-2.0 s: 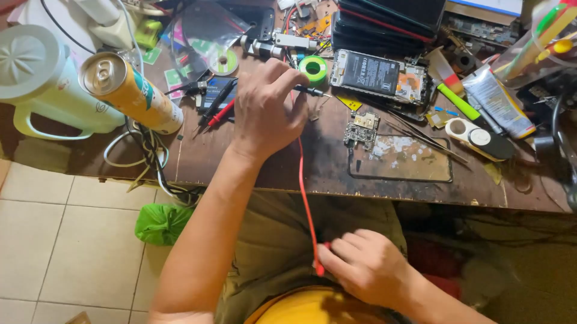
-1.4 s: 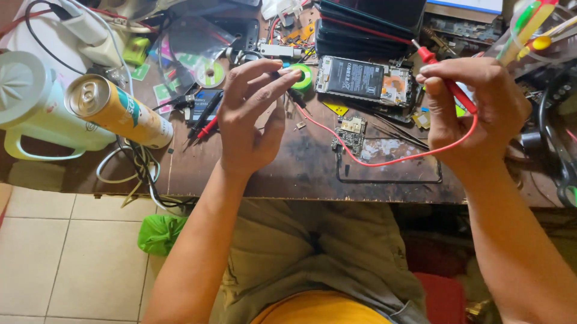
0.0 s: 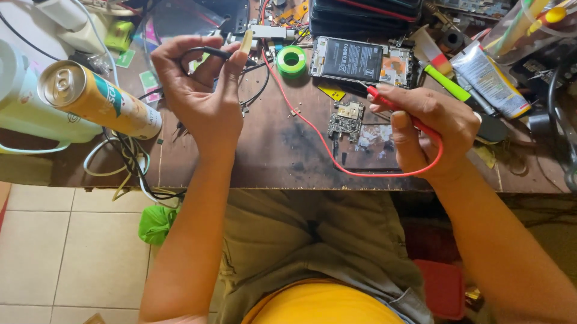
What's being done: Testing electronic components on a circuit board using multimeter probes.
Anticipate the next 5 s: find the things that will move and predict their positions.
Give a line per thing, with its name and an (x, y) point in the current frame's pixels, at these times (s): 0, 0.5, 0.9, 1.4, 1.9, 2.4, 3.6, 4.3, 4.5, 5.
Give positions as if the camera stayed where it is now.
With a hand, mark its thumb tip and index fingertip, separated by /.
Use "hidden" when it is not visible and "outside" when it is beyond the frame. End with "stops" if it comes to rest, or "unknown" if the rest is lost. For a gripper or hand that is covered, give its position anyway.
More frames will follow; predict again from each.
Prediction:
red multimeter probe with lead: (401, 111) (385, 94) (380, 95) (365, 111) (396, 134) (401, 136) (396, 137) stops
black multimeter probe with lead: (224, 55) (319, 106) (356, 91) (328, 118) (308, 90) stops
left hand: (239, 53)/(198, 48) (322, 111)/(318, 103) (330, 119)/(285, 55) (336, 119)/(338, 111) (315, 91)/(315, 91) (320, 92)/(320, 92) (325, 96)/(321, 100) (325, 97)/(321, 100) (325, 97)/(322, 99) (325, 97)/(318, 105)
right hand: (398, 112)/(383, 90) (347, 125)/(361, 91) (353, 104)/(362, 96) (343, 130)/(345, 113) (372, 131)/(365, 120) (380, 125)/(378, 119) (373, 132)/(373, 128) (371, 134)/(369, 129) stops

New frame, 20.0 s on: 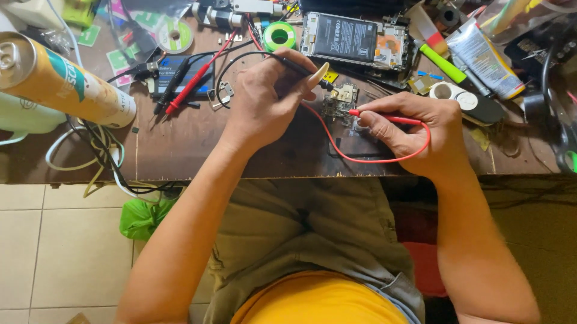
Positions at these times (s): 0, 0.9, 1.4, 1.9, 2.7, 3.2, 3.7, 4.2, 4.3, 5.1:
right hand: (364, 115)/(362, 111) (364, 116)/(363, 111) (374, 112)/(374, 111) (371, 113)/(369, 113) (371, 113)/(370, 115) (371, 115)/(370, 114) (368, 116)/(366, 113) (364, 117)/(362, 112) stops

